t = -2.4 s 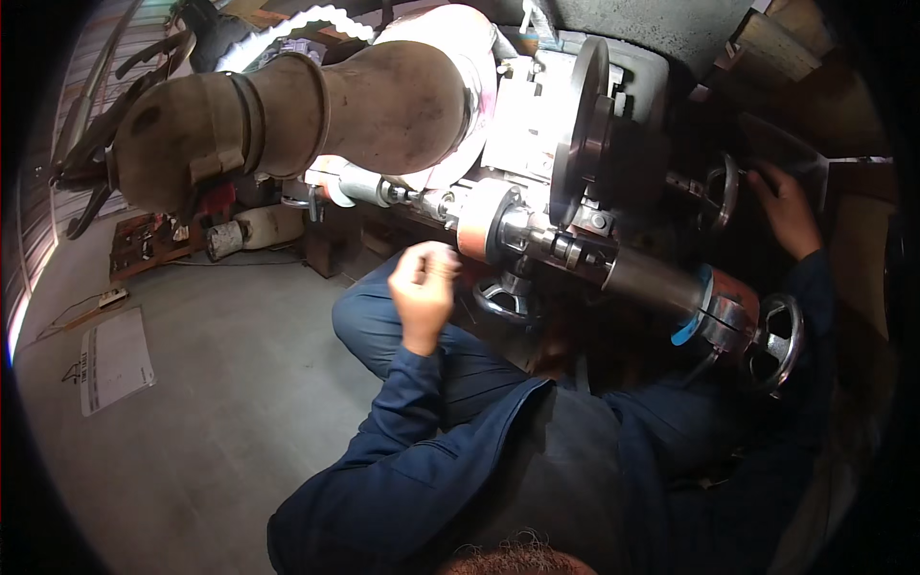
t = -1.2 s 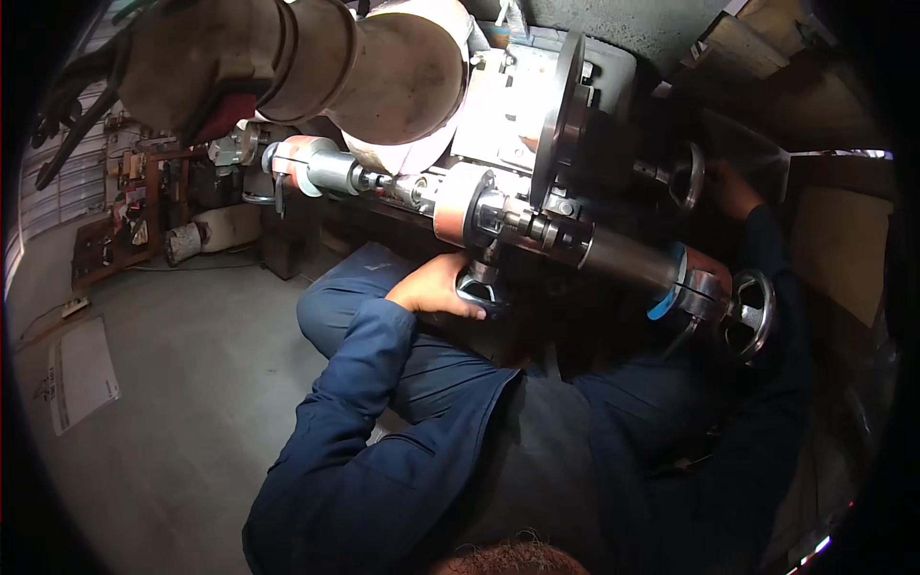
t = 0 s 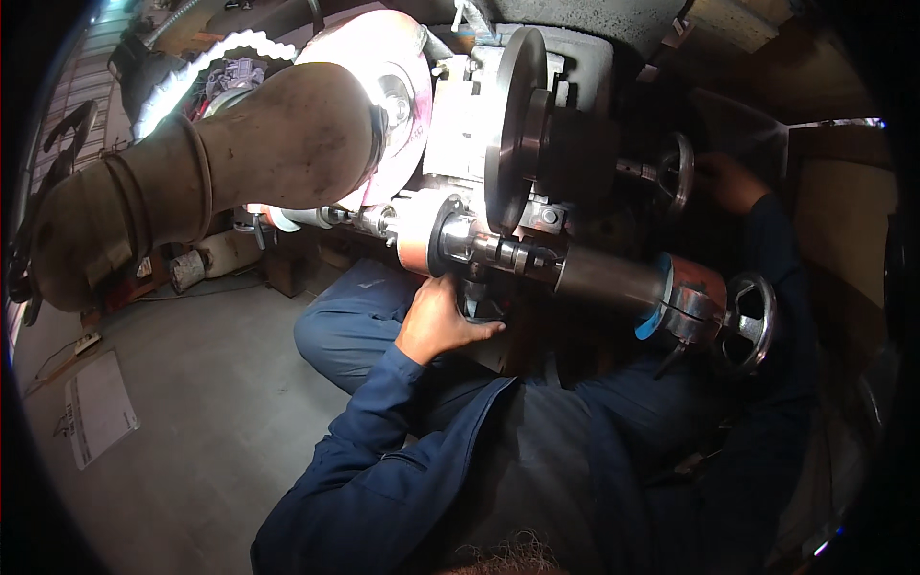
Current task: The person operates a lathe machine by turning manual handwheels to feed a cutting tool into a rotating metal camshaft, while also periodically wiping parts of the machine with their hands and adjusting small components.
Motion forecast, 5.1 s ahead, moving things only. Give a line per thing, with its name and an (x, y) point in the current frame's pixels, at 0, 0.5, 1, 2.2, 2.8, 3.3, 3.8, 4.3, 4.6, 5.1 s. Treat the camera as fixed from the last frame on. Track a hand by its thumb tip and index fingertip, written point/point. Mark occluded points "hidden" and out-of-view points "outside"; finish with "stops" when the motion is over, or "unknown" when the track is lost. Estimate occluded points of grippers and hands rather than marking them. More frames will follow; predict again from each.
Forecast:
left hand: (492, 323)/(473, 271) (345, 211)/(374, 236) (345, 204)/(372, 231) (338, 219)/(370, 243) (336, 219)/(368, 244) (339, 205)/(372, 243) (223, 235)/(248, 224) (250, 185)/(255, 161) (260, 165)/(272, 149) (256, 156)/(264, 152)
right hand: (693, 176)/(691, 164) (801, 330)/(800, 297) (764, 313)/(777, 276) unknown

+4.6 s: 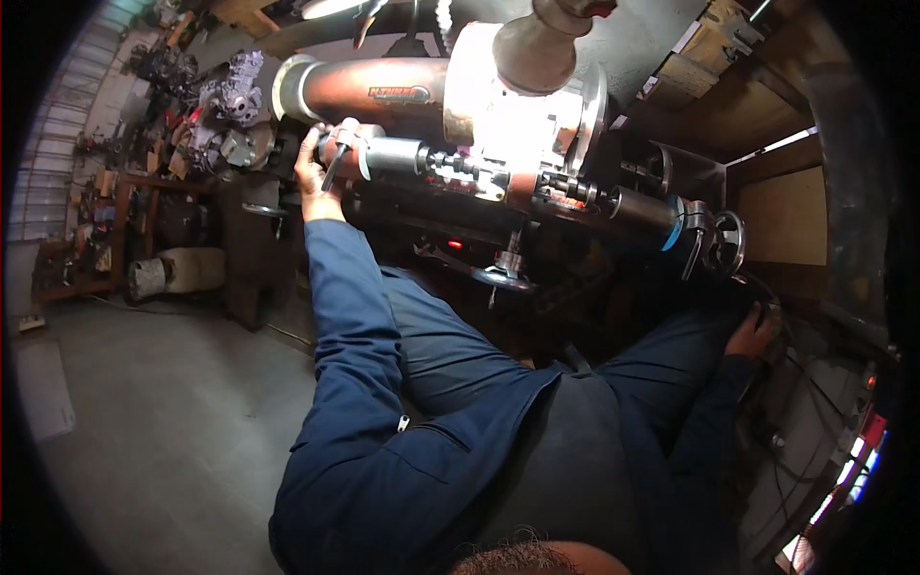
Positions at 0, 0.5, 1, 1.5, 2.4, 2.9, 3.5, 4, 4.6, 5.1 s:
left hand: (313, 134)/(326, 124) (312, 123)/(318, 124) (337, 142)/(330, 127) (331, 143)/(323, 132) (313, 155)/(310, 151) (331, 140)/(323, 137) (357, 125)/(345, 104) (360, 129)/(349, 101) (358, 120)/(351, 101) (365, 120)/(354, 97)
right hand: (755, 302)/(762, 304) (765, 281)/(775, 270) (735, 250)/(744, 232) (740, 247)/(741, 226) (738, 256)/(745, 239) (741, 251)/(743, 232) (748, 200)/(765, 197) (776, 244)/(753, 233) (763, 226)/(741, 217) (756, 222)/(720, 187)

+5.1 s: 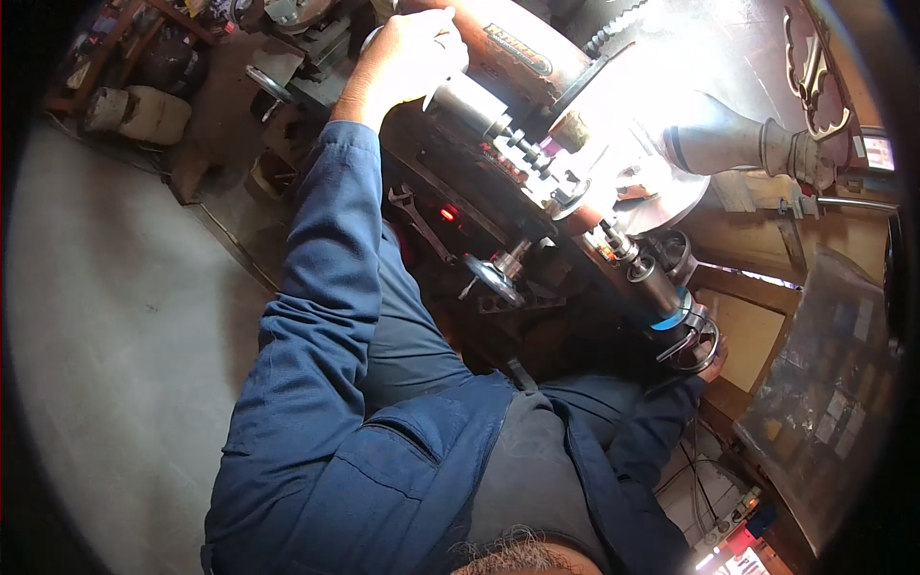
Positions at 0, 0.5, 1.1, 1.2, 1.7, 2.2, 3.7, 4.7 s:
chrome feed handwheel with crank handle: (494, 280) (494, 280) (492, 285) (493, 284) (510, 284) (490, 286) (485, 285) (514, 279)
large spoked steel spindle handwheel: (694, 345) (695, 345) (688, 348) (686, 348) (687, 351) (671, 358) (670, 358) (685, 356)
left hand: (458, 49)/(457, 19) (399, 22)/(398, 9) (458, 245)/(465, 253) (463, 248)/(465, 254) (505, 300)/(470, 266) (461, 267)/(451, 254) (450, 245)/(463, 262) (509, 314)/(487, 262)
right hand: (728, 343)/(712, 297) (717, 345)/(709, 299) (707, 355)/(698, 300) (705, 358)/(696, 301) (706, 359)/(695, 301) (702, 330)/(693, 308) (674, 253)/(671, 248) (704, 345)/(712, 327)

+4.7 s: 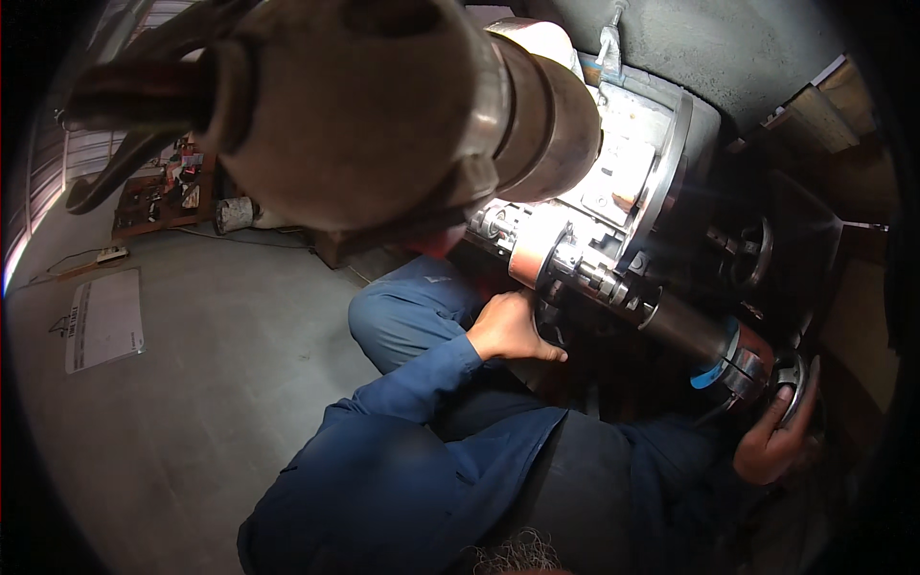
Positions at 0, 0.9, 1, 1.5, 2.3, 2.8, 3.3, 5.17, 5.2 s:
large spoked steel spindle handwheel: (789, 392) (784, 395) (782, 394) (785, 392) (787, 370) (789, 352) (792, 335) (787, 382) (788, 384)
left hand: (558, 355)/(541, 301) (553, 351)/(545, 299) (552, 352)/(544, 299) (554, 349)/(546, 298) (549, 346)/(550, 294) (550, 342)/(555, 284) (542, 326)/(540, 295) (533, 342)/(554, 297) (534, 342)/(552, 298)
right hand: (793, 391)/(811, 358) (770, 418)/(802, 407) (756, 418)/(792, 420) (774, 419)/(809, 403) (805, 343)/(804, 325) (811, 328)/(817, 309) (814, 328)/(820, 310) (796, 393)/(810, 361) (793, 398)/(809, 366)

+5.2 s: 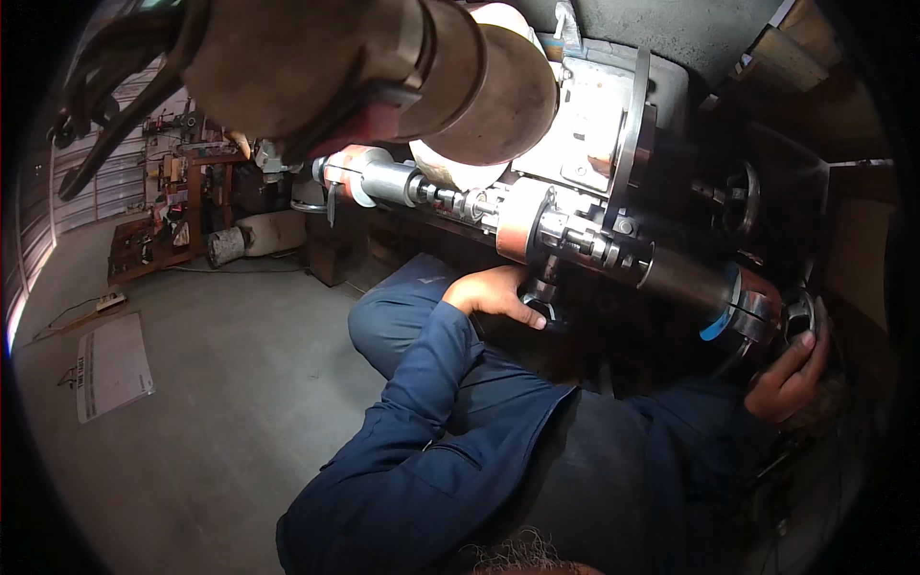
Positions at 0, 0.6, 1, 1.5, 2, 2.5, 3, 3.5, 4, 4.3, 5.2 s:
left hand: (536, 325)/(548, 279) (536, 328)/(549, 287) (534, 329)/(549, 282) (536, 322)/(546, 280) (559, 319)/(542, 282) (535, 301)/(545, 268) (505, 280)/(507, 263) (539, 313)/(546, 282) (547, 313)/(543, 282) (563, 320)/(531, 292) (554, 310)/(537, 283)
right hand: (808, 338)/(818, 304) (776, 362)/(813, 356) (776, 363)/(813, 367) (808, 325)/(824, 293) (812, 304)/(827, 274) (812, 294)/(827, 266) (810, 296)/(824, 265) (811, 298)/(826, 267) (809, 300)/(828, 272) (805, 317)/(829, 297) (803, 318)/(825, 294)

